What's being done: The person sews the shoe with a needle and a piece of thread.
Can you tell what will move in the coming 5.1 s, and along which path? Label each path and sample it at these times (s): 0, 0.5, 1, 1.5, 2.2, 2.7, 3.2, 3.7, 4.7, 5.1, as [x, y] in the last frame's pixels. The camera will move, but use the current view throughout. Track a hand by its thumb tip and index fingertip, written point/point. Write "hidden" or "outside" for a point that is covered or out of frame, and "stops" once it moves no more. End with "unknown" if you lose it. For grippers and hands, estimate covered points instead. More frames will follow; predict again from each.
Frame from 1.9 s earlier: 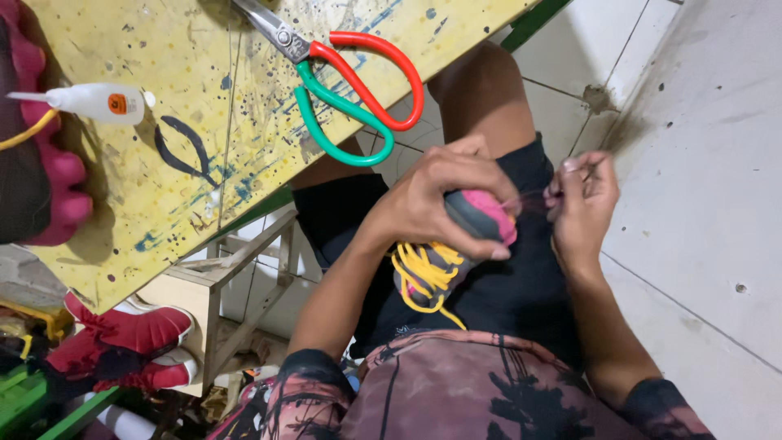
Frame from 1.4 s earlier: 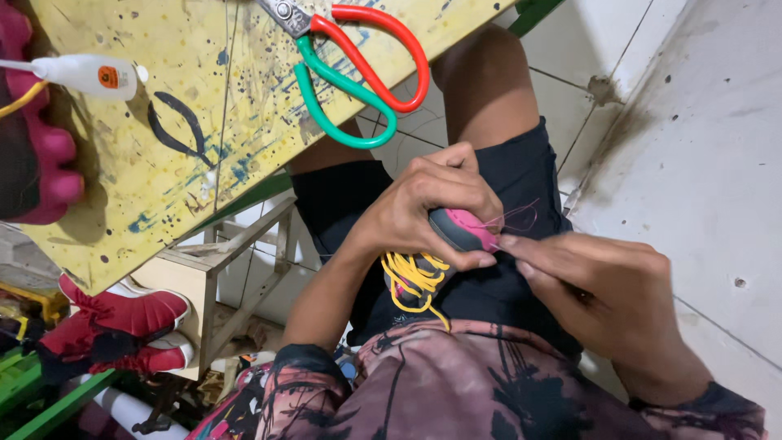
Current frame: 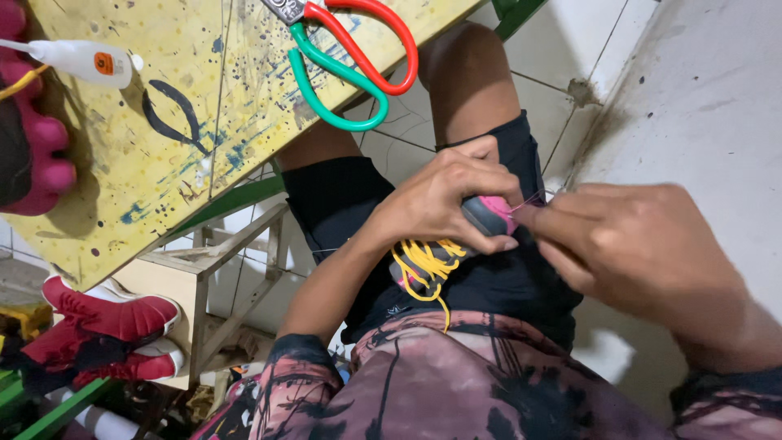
grey and pink shoe with yellow laces: [452, 242] [456, 244] [467, 212] [460, 209] [471, 187] [475, 186] [485, 186] [468, 174] [461, 176] [461, 186]
wooden-handled sewing awl: hidden hidden [586, 114] [570, 148] [593, 127] [602, 128] [622, 151] [599, 100] hidden hidden
thin sewing thread: [528, 202] hidden hidden hidden [325, 259] [392, 254] [336, 258] [342, 256] [336, 231] [347, 229]
left hand: [519, 243]/[510, 216] [517, 228]/[524, 203] [427, 175]/[429, 161] [381, 243]/[387, 225] [391, 258]/[395, 252] [366, 266]/[376, 277] [412, 250]/[422, 257] [392, 215]/[443, 199] [413, 179]/[456, 151] [439, 198]/[465, 176]
right hand: [546, 237]/[523, 222] [531, 207]/[537, 201] [553, 168]/[546, 152] [548, 167]/[541, 128] [407, 265]/[378, 227] [426, 246]/[390, 207] [417, 259]/[381, 227] [421, 274]/[382, 244] [522, 134]/[562, 134] [516, 163]/[559, 155]

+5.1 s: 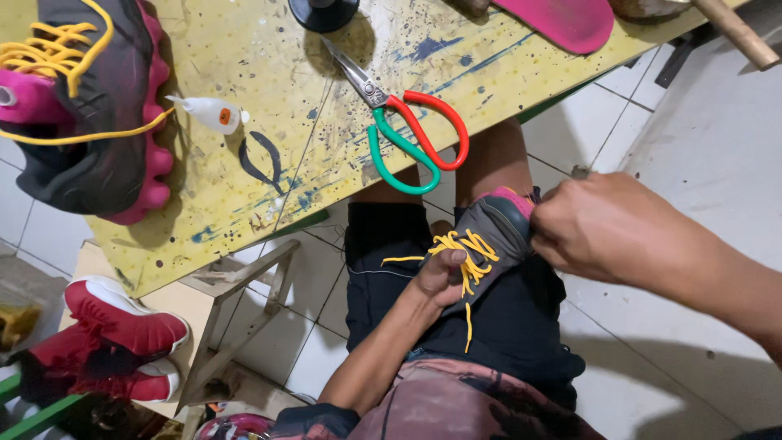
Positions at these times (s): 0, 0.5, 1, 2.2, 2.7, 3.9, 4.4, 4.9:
grey and pink shoe with yellow laces: [484, 247] [487, 240] [477, 234] [483, 232] [478, 234] [491, 230] [466, 212] [491, 234]
wooden-handled sewing awl: hidden hidden hidden [612, 241] [590, 263] [585, 222] [566, 196] hidden
thin sewing thread: [379, 271] [380, 273] [373, 266] [386, 254] [386, 252] [392, 266] [396, 256] [395, 263]
left hand: [466, 255]/[489, 238] [471, 244]/[486, 236] [442, 278]/[456, 250] [443, 272]/[436, 273] [447, 275]/[428, 280] [334, 285]/[347, 287] [324, 289]/[325, 300] [463, 292]/[455, 272]
right hand: [542, 235]/[579, 233] [570, 222]/[560, 214] [558, 198]/[590, 175] [587, 208]/[647, 139] [552, 207]/[547, 209] [525, 213]/[556, 182] [529, 181]/[554, 159] [504, 237]/[582, 175]

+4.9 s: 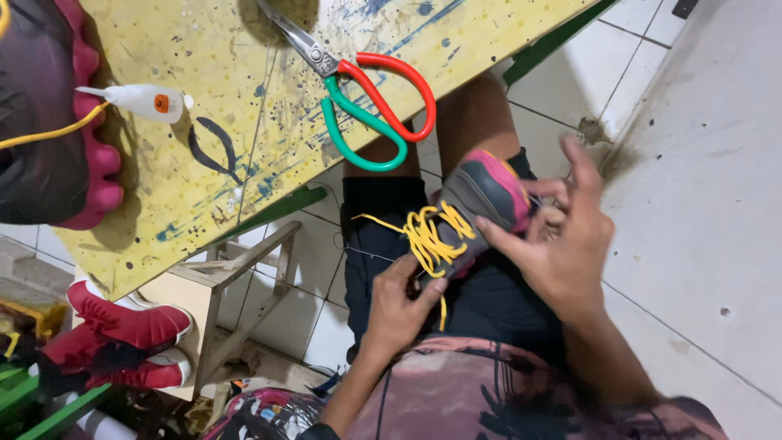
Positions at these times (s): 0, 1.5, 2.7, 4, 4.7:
grey and pink shoe with yellow laces: [467, 215] [487, 220] [479, 216] [469, 217] [469, 227]
thin sewing thread: [367, 253] [402, 269] [375, 242] [372, 244] [370, 246]
left hand: [443, 278]/[438, 254] [331, 292]/[350, 318] [433, 256]/[440, 260] [428, 263]/[435, 270] [432, 262]/[434, 268]
right hand: [482, 218]/[564, 142] [576, 211]/[593, 245] [574, 222]/[563, 231] [494, 216]/[547, 227] [479, 244]/[546, 256]

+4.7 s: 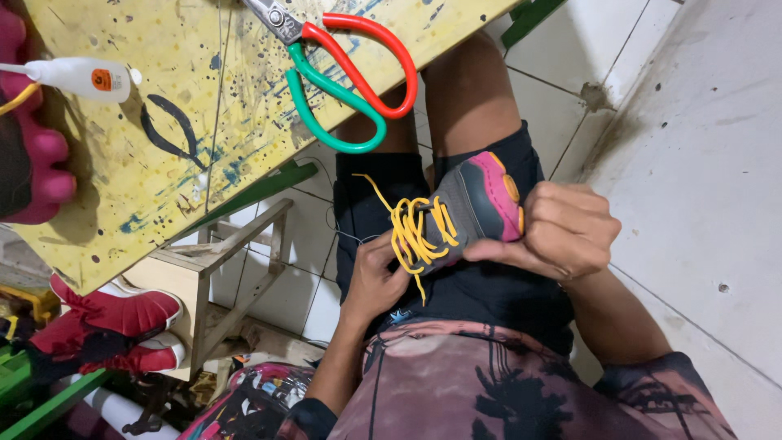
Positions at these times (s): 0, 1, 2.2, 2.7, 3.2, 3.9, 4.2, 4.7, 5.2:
grey and pink shoe with yellow laces: [457, 215] [457, 218] [443, 260] [439, 247] [432, 252] [436, 252] [439, 253] [450, 252] [449, 251]
thin sewing thread: [351, 236] [345, 248] [525, 229] [525, 212] [516, 210] [519, 207] [521, 208] [527, 185] [341, 208]
left hand: [420, 249]/[423, 255] [391, 262]/[380, 289] [493, 310]/[502, 243] [507, 262]/[491, 229] [498, 265]/[480, 232] [502, 264]/[483, 231] [504, 261]/[486, 232] [517, 246]/[501, 226] [518, 239]/[506, 213]
right hand: [466, 237]/[539, 249] [478, 213]/[543, 246] [534, 216]/[552, 213] [576, 224]/[562, 177] [508, 252]/[488, 239] [511, 247]/[492, 235] [514, 253]/[494, 238] [532, 242]/[521, 230] [521, 215]/[529, 217]

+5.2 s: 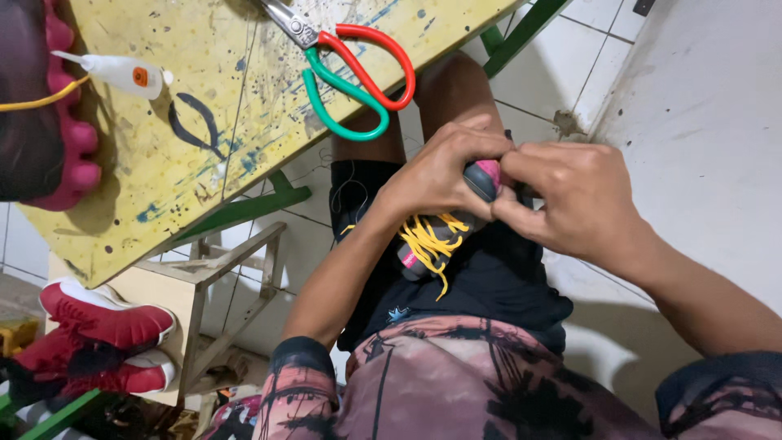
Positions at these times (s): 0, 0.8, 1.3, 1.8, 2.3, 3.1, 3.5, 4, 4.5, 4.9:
grey and pink shoe with yellow laces: [447, 220] [469, 193] [467, 190] [478, 177] [464, 178] [475, 171] [466, 170] [475, 166] [475, 156] [473, 160]
wooden-handled sewing awl: hidden [581, 140] [580, 138] [593, 133] [572, 114] [584, 110] [564, 106] [588, 110] [581, 103] [565, 116]
thin sewing thread: [349, 196] [349, 196] [373, 203] [380, 210] [383, 227] [383, 224] [377, 214] [363, 183] [368, 181] [378, 191]
left hand: [507, 205]/[495, 180] [393, 240]/[390, 219] [389, 242]/[389, 237] [408, 240]/[410, 236] [411, 268]/[415, 273] [415, 272]/[422, 278] [377, 221]/[449, 212] [386, 166]/[466, 146] [439, 148]/[473, 134] [445, 156]/[474, 142]
right hand: [508, 185]/[515, 187] [549, 150]/[544, 142] [549, 150]/[547, 135] [425, 231]/[427, 219] [436, 224]/[439, 221] [452, 226]/[454, 218] [436, 242]/[442, 237] [547, 121]/[570, 85] [559, 118]/[537, 109] [542, 127]/[540, 121]

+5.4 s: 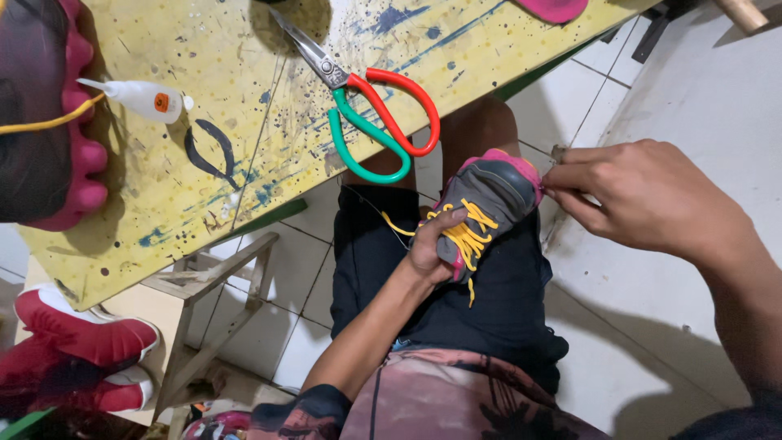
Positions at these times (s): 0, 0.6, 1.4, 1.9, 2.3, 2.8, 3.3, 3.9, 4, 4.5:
grey and pink shoe with yellow laces: [485, 211] [481, 214] [478, 212] [486, 229] [478, 241] [472, 245] [516, 260] [499, 261] stops
wooden-handled sewing awl: [584, 196] [588, 221] [593, 256] [591, 264] [615, 254] [612, 245] [611, 245] [606, 260] [597, 278] [615, 276]
thin sewing thread: [385, 226] [371, 215] [568, 189] [384, 219] [389, 233] [391, 237] [611, 194] [629, 209] [633, 210] [570, 243]
left hand: [464, 213]/[486, 195] [453, 204]/[476, 195] [428, 262]/[422, 265] [459, 272]/[452, 280] [443, 292]/[436, 302] [430, 291]/[423, 302] [551, 267]/[573, 187] [559, 207]/[547, 207] [561, 208]/[545, 206] [578, 200]/[542, 191]
right hand: [562, 195]/[558, 193] [561, 190]/[559, 188] [638, 193]/[627, 198] [608, 191]/[595, 197] [612, 219]/[641, 163] [606, 201]/[654, 154] [581, 211]/[660, 166] [587, 208]/[699, 176] [605, 211]/[698, 167] [642, 217]/[641, 171]

